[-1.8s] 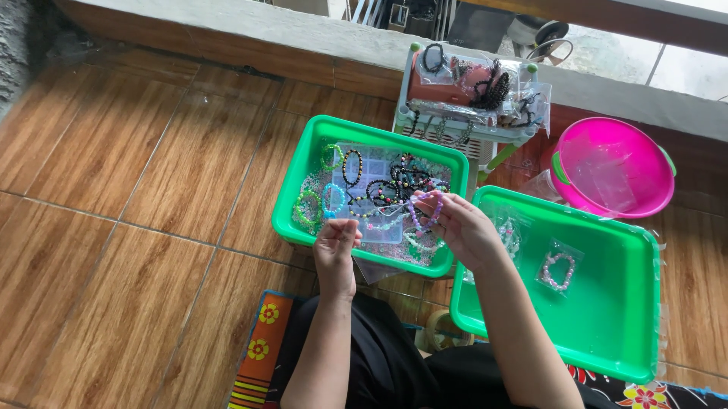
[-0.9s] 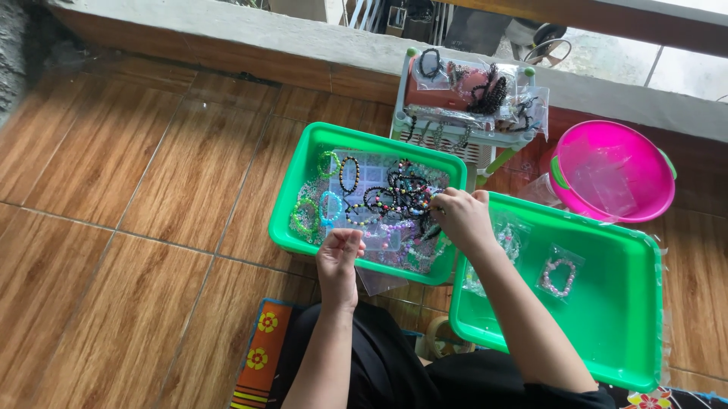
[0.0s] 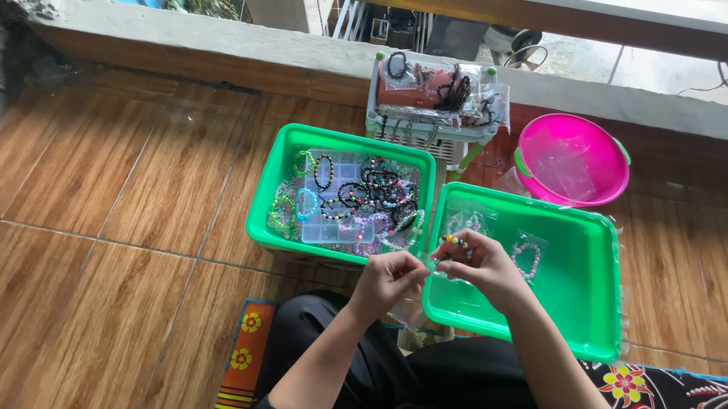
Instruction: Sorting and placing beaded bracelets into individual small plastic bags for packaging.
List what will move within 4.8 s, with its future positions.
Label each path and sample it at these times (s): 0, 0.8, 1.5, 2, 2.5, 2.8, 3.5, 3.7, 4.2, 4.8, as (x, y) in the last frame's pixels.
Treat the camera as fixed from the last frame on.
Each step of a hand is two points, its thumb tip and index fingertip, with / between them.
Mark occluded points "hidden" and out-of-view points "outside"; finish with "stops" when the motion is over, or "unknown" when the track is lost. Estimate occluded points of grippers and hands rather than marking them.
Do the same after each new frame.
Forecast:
multicolored beaded bracelet: (457, 247) (517, 248) (506, 265) (507, 269) (515, 271) (523, 285) (519, 287) (514, 292) (515, 291) (511, 280)
small clear plastic bag: (409, 304) (492, 291) (483, 292) (482, 292) (482, 291) (483, 296) (487, 298) (484, 300) (487, 300) (490, 295)
left hand: (430, 273)/(424, 283) (501, 274)/(494, 285) (488, 280)/(479, 294) (485, 280)/(482, 296) (487, 277)/(487, 293) (489, 278)/(489, 294) (496, 282)/(488, 305) (493, 287)/(486, 302) (502, 289)/(502, 299) (504, 282)/(508, 291)
right hand: (439, 270)/(441, 248) (524, 258)/(513, 244) (515, 277)/(500, 266) (513, 281)/(510, 274) (512, 281)/(505, 260) (519, 296)/(511, 283) (518, 295)/(512, 283) (518, 306)/(510, 294) (518, 294)/(512, 281) (518, 278)/(531, 269)

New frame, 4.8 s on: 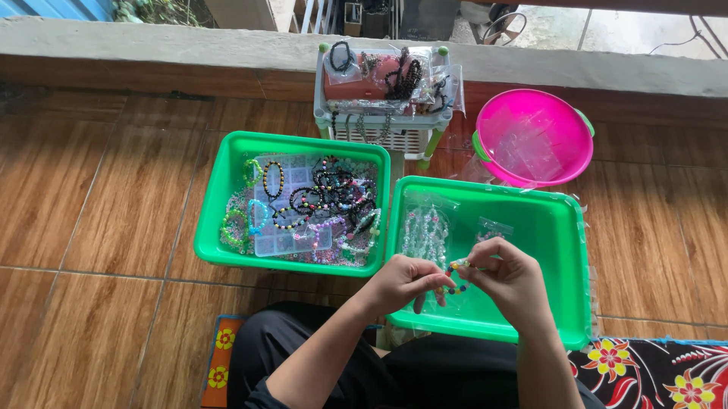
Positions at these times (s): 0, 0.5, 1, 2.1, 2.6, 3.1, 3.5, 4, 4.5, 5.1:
multicolored beaded bracelet: (456, 277) (449, 282) (441, 285) (426, 291) (419, 299) (419, 300) (436, 284) (439, 282) (443, 274) (436, 290)
small clear plastic bag: (435, 295) (434, 294) (433, 291) (425, 292) (419, 299) (419, 300) (439, 280) (442, 278) (443, 274) (438, 285)
left hand: (446, 281)/(454, 289) (442, 275)/(449, 283) (439, 269)/(446, 279) (436, 259)/(441, 270) (443, 271)/(451, 277) (442, 272)/(449, 276) (434, 293)/(437, 271) (441, 288)/(444, 271) (442, 271)/(446, 258) (439, 272)/(439, 259)
right hand: (464, 274)/(475, 264) (459, 276)/(459, 272) (464, 280)/(454, 271) (446, 300)/(435, 288) (438, 326)/(424, 302) (435, 325)/(421, 303) (455, 278)/(448, 278) (457, 289)/(451, 278) (464, 276)/(462, 271) (463, 261)/(470, 229)

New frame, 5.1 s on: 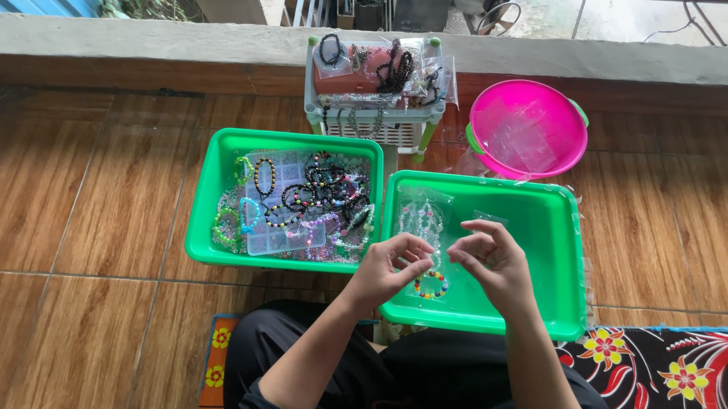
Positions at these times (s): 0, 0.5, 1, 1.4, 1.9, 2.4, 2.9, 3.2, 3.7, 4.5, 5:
multicolored beaded bracelet: (430, 285) (426, 276) (424, 266) (423, 265) (422, 272) (426, 267) (423, 269) (424, 283) (422, 277) (429, 284) (438, 279)
small clear plastic bag: (431, 279) (429, 269) (427, 259) (427, 259) (424, 265) (427, 262) (424, 265) (425, 276) (423, 272) (429, 282) (437, 275)
left hand: (432, 267)/(432, 254) (420, 248)/(412, 237) (425, 251)/(428, 239) (423, 250)/(423, 249) (425, 251)/(427, 249) (427, 267)/(428, 249) (425, 256)/(423, 252) (423, 254)/(426, 243) (421, 252)/(426, 243) (428, 277)/(431, 270) (431, 265)/(433, 258)
right hand: (456, 255)/(463, 223) (454, 252)/(465, 240) (445, 254)/(446, 233) (440, 254)/(441, 245) (440, 254)/(439, 245) (445, 252)/(439, 248) (437, 259)/(434, 252) (440, 257)/(440, 244) (440, 254)/(438, 245) (439, 271)/(435, 268) (497, 201)/(498, 189)

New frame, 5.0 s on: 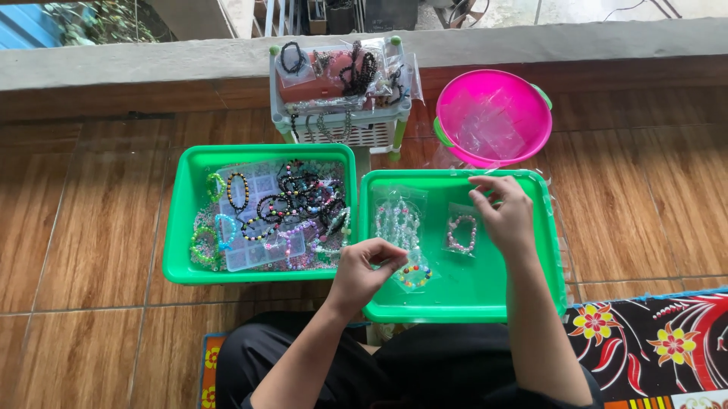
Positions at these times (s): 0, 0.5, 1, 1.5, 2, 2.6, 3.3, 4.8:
multicolored beaded bracelet: (415, 276) (415, 276) (412, 266) (415, 272) (413, 260) (431, 294) (424, 263) (409, 276)
small clear plastic bag: (414, 273) (414, 273) (413, 263) (416, 269) (418, 259) (428, 286) (423, 259) (408, 274)
left hand: (408, 263)/(409, 256) (409, 262)/(408, 254) (408, 256)/(405, 252) (409, 263)/(409, 257) (415, 260)/(414, 255) (419, 284)/(418, 284) (405, 255)/(403, 247) (415, 268)/(411, 252)
right hand: (469, 193)/(470, 180) (474, 168)/(474, 163) (478, 172)/(478, 170) (476, 168)/(477, 167) (436, 233)/(430, 207) (417, 277)/(415, 225) (422, 243)/(438, 216) (407, 262)/(412, 255)

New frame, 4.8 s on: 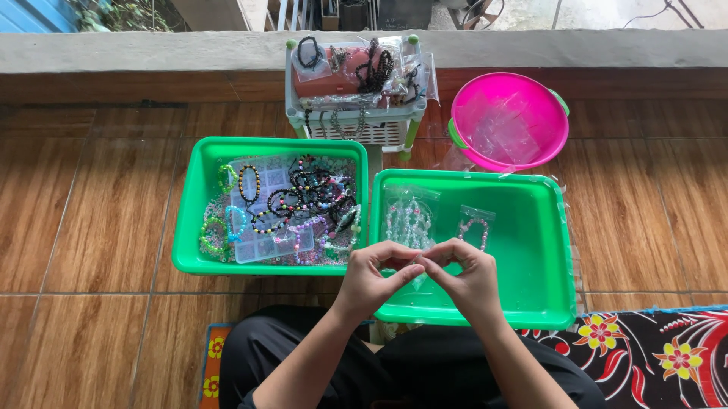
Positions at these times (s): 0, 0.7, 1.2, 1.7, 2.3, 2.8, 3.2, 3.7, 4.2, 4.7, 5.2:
multicolored beaded bracelet: (420, 279) (427, 285) (423, 285) (425, 260) (463, 237) (451, 231) stops
small clear plastic bag: (420, 277) (427, 283) (423, 282) (423, 258) (463, 234) (451, 227) stops
small clear plastic bag: hidden hidden hidden hidden hidden hidden hidden hidden (483, 122) (414, 252) (393, 264)
left hand: (425, 271)/(421, 255) (421, 267)/(422, 260) (418, 264)/(416, 250) (410, 258)/(405, 234) (410, 280)/(426, 254) (409, 272)/(422, 250) (413, 264)/(424, 246) (402, 249)/(408, 239) (399, 249)/(405, 239) (407, 262)/(390, 216) (371, 265)/(366, 253)
right hand: (417, 265)/(422, 257) (418, 268)/(422, 266) (421, 264)/(419, 258) (430, 267)/(435, 246) (452, 259)/(462, 228) (451, 251)/(450, 218) (477, 185)/(475, 167) (472, 130)/(458, 125) (499, 117)/(512, 108) (436, 247)/(449, 219) (415, 266)/(418, 253)

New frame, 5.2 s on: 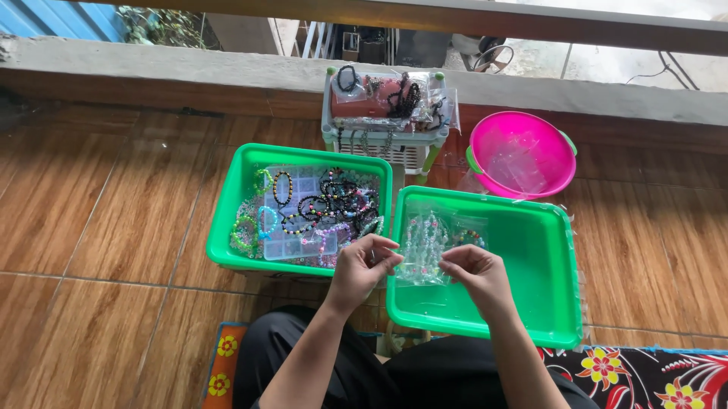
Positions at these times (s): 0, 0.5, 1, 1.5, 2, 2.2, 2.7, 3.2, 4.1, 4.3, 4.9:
small clear plastic bag: (421, 264) (382, 276) (323, 251) (258, 254) (246, 256) (273, 248) (367, 291) (457, 280) stops
light blue beaded bracelet: (267, 220) (267, 220) (267, 220) (267, 220) (290, 201) (317, 204) (418, 250) (485, 252) (478, 244) (475, 246) (479, 241)
left hand: (402, 261)/(398, 250) (383, 282)/(381, 258) (320, 243)/(317, 243) (235, 218)/(258, 224) (227, 217)/(232, 220) (268, 220)/(274, 225) (381, 259)/(380, 283) (457, 283)/(453, 265) (449, 261)/(453, 284) (453, 263)/(449, 280) (453, 263)/(447, 272)
right hand: (439, 268)/(443, 257) (398, 271)/(403, 256) (337, 232)/(337, 231) (277, 227)/(263, 220) (291, 196)/(289, 195) (325, 196)/(318, 201) (406, 256)/(408, 241) (464, 264)/(474, 248) (495, 247)/(483, 227) (489, 248)/(480, 227) (476, 263)/(482, 227)

